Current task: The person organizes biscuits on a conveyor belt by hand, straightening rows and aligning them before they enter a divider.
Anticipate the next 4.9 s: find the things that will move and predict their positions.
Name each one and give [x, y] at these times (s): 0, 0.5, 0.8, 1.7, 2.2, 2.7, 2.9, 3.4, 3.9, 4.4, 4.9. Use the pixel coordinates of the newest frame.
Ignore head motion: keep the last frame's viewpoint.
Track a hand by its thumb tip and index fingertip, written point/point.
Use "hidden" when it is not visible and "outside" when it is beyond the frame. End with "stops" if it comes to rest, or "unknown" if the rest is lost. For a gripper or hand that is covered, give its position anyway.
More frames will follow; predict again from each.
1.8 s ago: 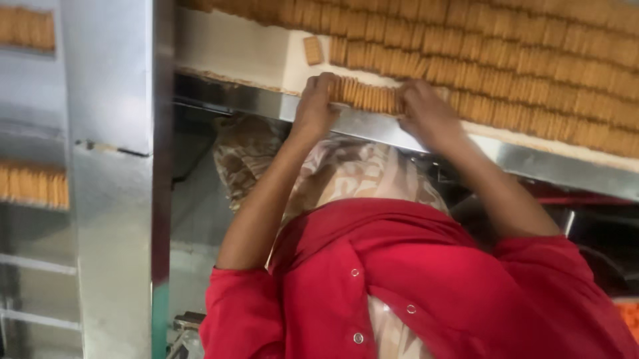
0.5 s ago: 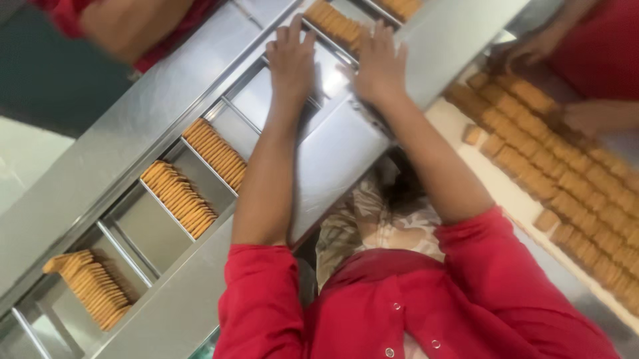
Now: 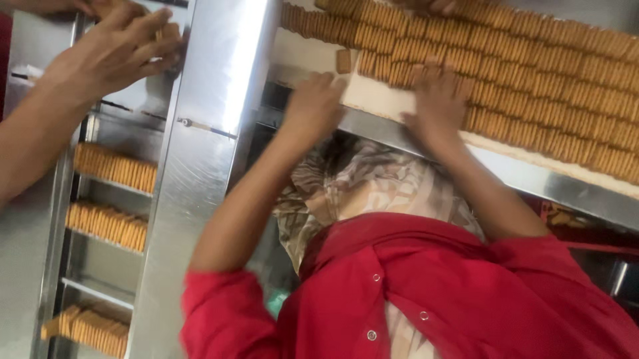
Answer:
stack of golden biscuits: [389, 70] [370, 88] [358, 73] [121, 60] [121, 60] [121, 60] [121, 60] hidden hidden hidden hidden
stack of golden biscuits: hidden hidden hidden [448, 146] [465, 112] [430, 103] [422, 111] [270, 86] [125, 38] [130, 53] hidden
left hand: [333, 108]/[335, 77] [336, 93]/[344, 66] [343, 86]/[341, 63] unknown
right hand: [397, 117]/[413, 69] [409, 99]/[410, 74] [370, 96]/[368, 56] [296, 138]/[287, 102] [498, 135]/[505, 108] [446, 128]/[455, 88] [425, 128]/[431, 93] [305, 86]/[284, 36] [195, 43]/[171, 5] [234, 43]/[225, 13] [401, 106]/[415, 66]

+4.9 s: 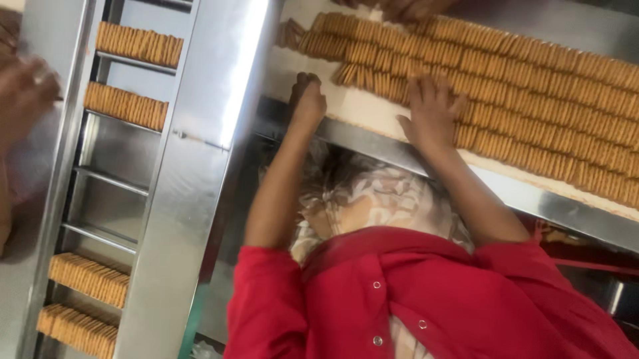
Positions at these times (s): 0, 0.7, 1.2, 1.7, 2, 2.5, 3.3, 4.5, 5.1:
stack of golden biscuits: [377, 83] [341, 94] [131, 45] [166, 87] hidden hidden hidden hidden hidden
stack of golden biscuits: hidden hidden hidden [443, 162] [443, 162] [443, 148] [274, 84] [119, 54] hidden
left hand: [322, 93]/[325, 80] [322, 104]/[321, 83] [127, 43]/[108, 27] [153, 80]/[142, 60] [244, 110]/[247, 96] [408, 164]/[414, 147] [272, 73]/[263, 57] [329, 152]/[332, 132] [375, 145]/[374, 112]
right hand: [396, 118]/[410, 80] [353, 113]/[351, 80] [153, 70]/[143, 25] [231, 149]/[218, 106] [382, 209]/[372, 180] [471, 177]/[481, 156] [295, 106]/[279, 63] [416, 157]/[427, 127] [399, 153]/[406, 121]

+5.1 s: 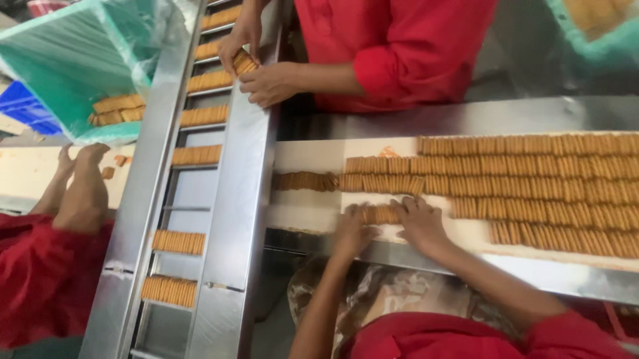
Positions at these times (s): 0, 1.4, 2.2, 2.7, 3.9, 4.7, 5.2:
stack of golden biscuits: [380, 214] [393, 190] hidden hidden hidden hidden hidden
stack of golden biscuits: hidden hidden [422, 190] [348, 218] hidden hidden hidden
stack of golden biscuits: hidden hidden [376, 221] [224, 227] hidden hidden hidden
stack of golden biscuits: hidden hidden hidden hidden [532, 236] [511, 249] [452, 240]
left hand: [377, 232]/[365, 205] [410, 202]/[395, 182] [405, 226]/[398, 213] [239, 232]/[229, 228] [338, 250]/[328, 243] [478, 265]/[477, 243] [445, 235]/[442, 219]
right hand: [402, 233]/[396, 203] [403, 199]/[406, 172] [415, 209]/[421, 184] [346, 235]/[339, 209] [426, 299]/[407, 269] [542, 263]/[539, 236] [455, 249]/[462, 227]

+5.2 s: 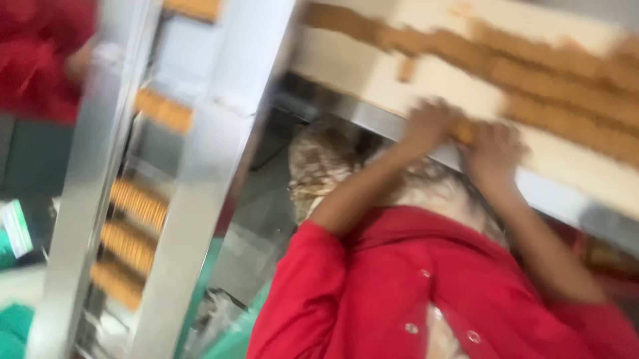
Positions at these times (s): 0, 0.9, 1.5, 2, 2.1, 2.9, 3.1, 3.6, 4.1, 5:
stack of golden biscuits: [462, 131] outside [137, 30] hidden hidden hidden hidden hidden hidden hidden
stack of golden biscuits: hidden hidden [502, 150] [502, 150] [502, 150] [502, 150] [502, 150] [460, 169] [447, 177] [478, 163]
left hand: [452, 130]/[460, 113] [156, 22]/[149, 2] [248, 50]/[243, 29] [339, 182]/[344, 164] [345, 188]/[358, 159] [352, 230]/[359, 196] [355, 226]/[352, 203] [398, 169]/[410, 156] [406, 173]/[410, 157] [415, 128]/[427, 101]
right hand: [456, 145]/[477, 126] [187, 47]/[170, 13] outside outside outside outside [321, 164]/[328, 129] [484, 197]/[506, 166] [475, 207]/[482, 185] [473, 171]/[490, 150]

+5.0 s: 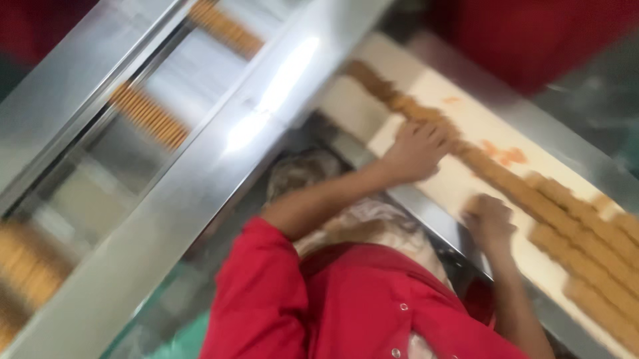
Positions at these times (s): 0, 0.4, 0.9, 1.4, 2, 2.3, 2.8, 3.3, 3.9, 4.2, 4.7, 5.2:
stack of golden biscuits: [472, 207] [311, 132] [165, 61] [213, 49] hidden hidden hidden hidden hidden hidden hidden hidden
stack of golden biscuits: [489, 172] [489, 172] [489, 172] [489, 172] [419, 210] [434, 219] [424, 210] [408, 173] [235, 90] [243, 75] hidden hidden
stack of golden biscuits: hidden hidden hidden hidden hidden hidden [496, 251] [496, 251] [496, 251] [496, 251] [462, 231] [432, 228]
left hand: [435, 165]/[449, 143] [175, 91]/[174, 79] [163, 73]/[149, 38] [248, 272]/[269, 252] [397, 234]/[405, 206] [412, 223]/[424, 202] [410, 219]/[415, 205] [285, 131]/[289, 132] [204, 85]/[204, 76] [224, 121]/[228, 114] [410, 249]/[420, 235] [424, 235]/[423, 207]
right hand: [464, 215]/[479, 199] [316, 155]/[322, 120] [190, 91]/[201, 56] [328, 239]/[315, 214] [436, 242]/[458, 217] [446, 240]/[455, 216] [419, 223]/[431, 203] [395, 183]/[402, 159] [240, 92]/[250, 69] [346, 231]/[349, 210] [465, 272]/[501, 250] [438, 253]/[456, 226]

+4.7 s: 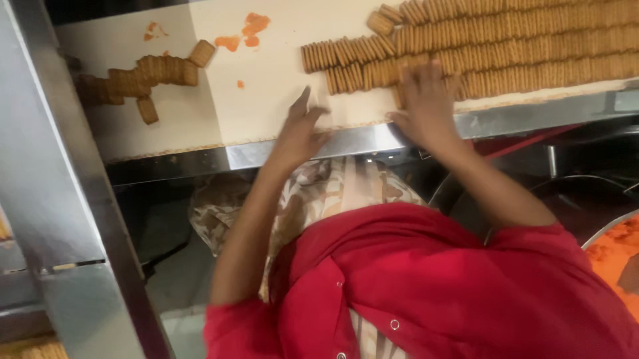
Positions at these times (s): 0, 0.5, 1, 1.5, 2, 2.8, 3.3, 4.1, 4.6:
stack of golden biscuits: [367, 76] [336, 95] [350, 80] [127, 120] outside hidden hidden hidden hidden
stack of golden biscuits: [504, 82] [504, 82] [504, 82] [504, 82] [504, 82] [398, 114] [372, 129] [364, 146] [22, 264]
left hand: [324, 135]/[323, 113] [332, 109]/[311, 81] [340, 92]/[334, 79] [8, 165]/outside outside [341, 129]/[335, 118] [344, 137]/[343, 122] [237, 201]/[231, 188] [38, 247]/outside
right hand: [392, 116]/[411, 68] [356, 118]/[354, 76] [346, 99]/[344, 72] [138, 149]/[92, 115] [20, 142]/outside [437, 122]/[443, 95] [398, 144]/[396, 104] [364, 151]/[361, 121] [108, 199]/[64, 183]

